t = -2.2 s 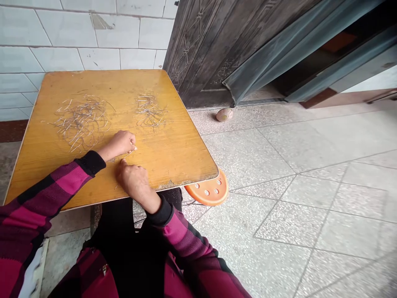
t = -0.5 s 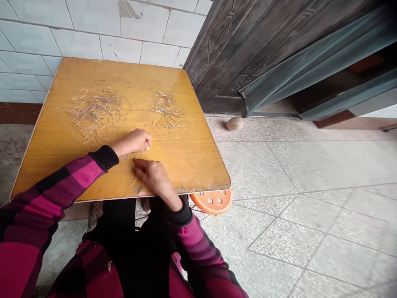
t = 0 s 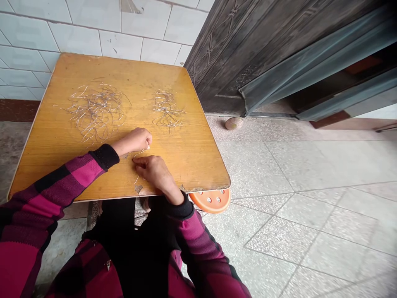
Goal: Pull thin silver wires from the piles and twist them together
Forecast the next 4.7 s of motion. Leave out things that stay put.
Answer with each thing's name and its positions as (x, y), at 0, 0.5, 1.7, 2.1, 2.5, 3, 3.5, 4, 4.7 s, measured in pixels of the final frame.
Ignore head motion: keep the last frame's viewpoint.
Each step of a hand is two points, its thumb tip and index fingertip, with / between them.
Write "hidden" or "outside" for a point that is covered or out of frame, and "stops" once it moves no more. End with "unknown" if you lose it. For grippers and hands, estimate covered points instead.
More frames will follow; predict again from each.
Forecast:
thin bent silver wire: (136, 169) (139, 151) (138, 147) (135, 145) (137, 147) (140, 161) (132, 158) (133, 160) (137, 152)
left hand: (145, 147)/(149, 148) (136, 151)/(135, 155) (138, 152)/(135, 157) (136, 151)/(137, 151) (130, 154)/(131, 158) (135, 158)/(140, 156) (135, 149)/(137, 150) (132, 153)/(135, 158) (133, 159)/(128, 164)
right hand: (140, 167)/(137, 172) (140, 165)/(138, 158) (152, 161)/(149, 165) (150, 163)/(151, 167) (147, 164)/(148, 168) (148, 162)/(147, 165) (143, 169)/(145, 174) (143, 169)/(141, 172) (142, 168)/(141, 173)

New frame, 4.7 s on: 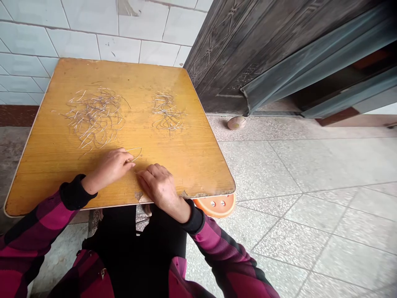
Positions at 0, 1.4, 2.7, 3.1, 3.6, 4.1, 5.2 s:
thin bent silver wire: (136, 157) (142, 148) (145, 152) (143, 150) (148, 150) (144, 155) (145, 155)
left hand: (132, 164)/(127, 170) (135, 162)/(136, 168) (133, 161)/(138, 165) (133, 159)/(139, 161) (134, 161)/(140, 161) (134, 162)/(136, 168) (144, 156)/(141, 157)
right hand: (142, 174)/(141, 179) (147, 167)/(144, 168) (147, 161)/(148, 165) (161, 162)/(159, 165) (159, 167)/(155, 161) (151, 166)/(150, 168) (150, 151)/(148, 150)

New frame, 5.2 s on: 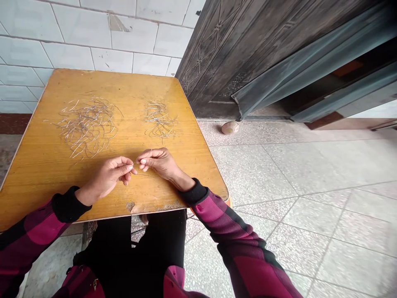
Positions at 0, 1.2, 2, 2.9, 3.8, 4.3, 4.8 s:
thin bent silver wire: (136, 165) (137, 173) (135, 158) (136, 159) (133, 166) (131, 166) (129, 170)
left hand: (134, 166)/(132, 166) (134, 167)/(133, 175) (127, 164)/(125, 160) (136, 179)/(136, 161) (123, 170)/(125, 170) (121, 169)/(122, 173) (125, 167)/(123, 177)
right hand: (141, 161)/(139, 159) (139, 163)/(138, 162) (143, 155)/(146, 161) (140, 158)/(139, 160) (140, 179)/(140, 182) (137, 177)/(137, 178) (137, 173)/(137, 175)

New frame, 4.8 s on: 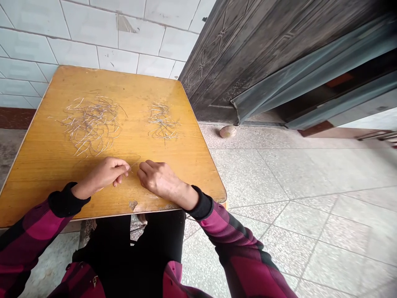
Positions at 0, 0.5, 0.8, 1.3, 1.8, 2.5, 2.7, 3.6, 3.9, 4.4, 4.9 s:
thin bent silver wire: (133, 170) (135, 160) (135, 164) (137, 157) (133, 165) (139, 162) (139, 161) (138, 159) (135, 160) (134, 161) (138, 160)
left hand: (129, 167)/(127, 176) (133, 166)/(127, 175) (133, 166)/(127, 176) (132, 163)/(130, 167) (132, 168)/(132, 172) (132, 168)/(132, 171) (133, 170)/(134, 167) (136, 173)/(133, 152) (136, 172)/(135, 153) (136, 173)/(133, 151) (136, 174)/(133, 150)
right hand: (141, 173)/(141, 175) (138, 173)/(136, 174) (136, 175)/(132, 174) (137, 170)/(135, 170) (135, 169)/(132, 170) (152, 168)/(151, 171) (151, 170)/(150, 173) (148, 169)/(143, 152) (139, 169)/(136, 152) (138, 170)/(136, 154) (144, 167)/(143, 149)

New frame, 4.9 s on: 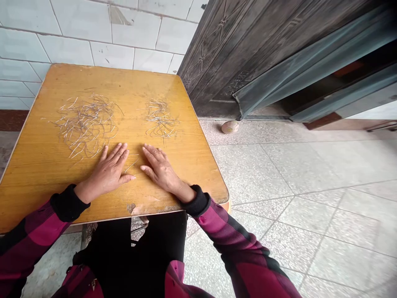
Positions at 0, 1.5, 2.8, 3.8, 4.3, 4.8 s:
thin bent silver wire: (135, 161) (133, 160) (150, 135) hidden hidden hidden
thin curved silver wire: hidden hidden (92, 138) (120, 140) (128, 165) (135, 145)
left hand: (134, 175)/(130, 151) (81, 139)/(82, 139) (90, 134)/(93, 140) (118, 146)/(119, 147) (125, 153)/(126, 152) (118, 151)/(122, 153)
right hand: (141, 167)/(140, 149) (151, 169)/(150, 174) (144, 151)/(142, 153) (130, 164)/(124, 161) (134, 154)/(135, 156) (147, 145)/(145, 145)

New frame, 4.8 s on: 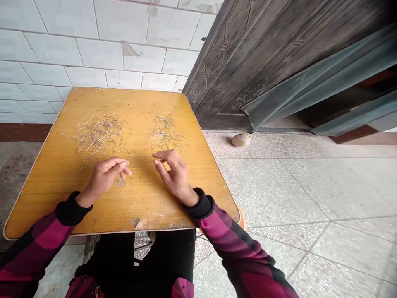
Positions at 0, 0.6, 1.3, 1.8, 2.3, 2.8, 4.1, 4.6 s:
thin curved silver wire: (141, 160) (133, 181) (134, 181) (135, 181) (135, 182) (133, 183) (131, 180) (134, 179)
left hand: (125, 164)/(129, 166) (127, 168)/(129, 174) (129, 168)/(131, 173) (128, 170)/(129, 173) (126, 173)/(126, 178) (128, 171)/(129, 176) (131, 172)/(131, 175) (132, 171)/(131, 174)
right hand: (152, 160)/(150, 159) (140, 197)/(136, 193) (143, 192)/(139, 196) (146, 193)/(139, 195) (144, 193)/(141, 197) (140, 196)/(136, 199) (128, 198)/(125, 199) (133, 200)/(129, 201)

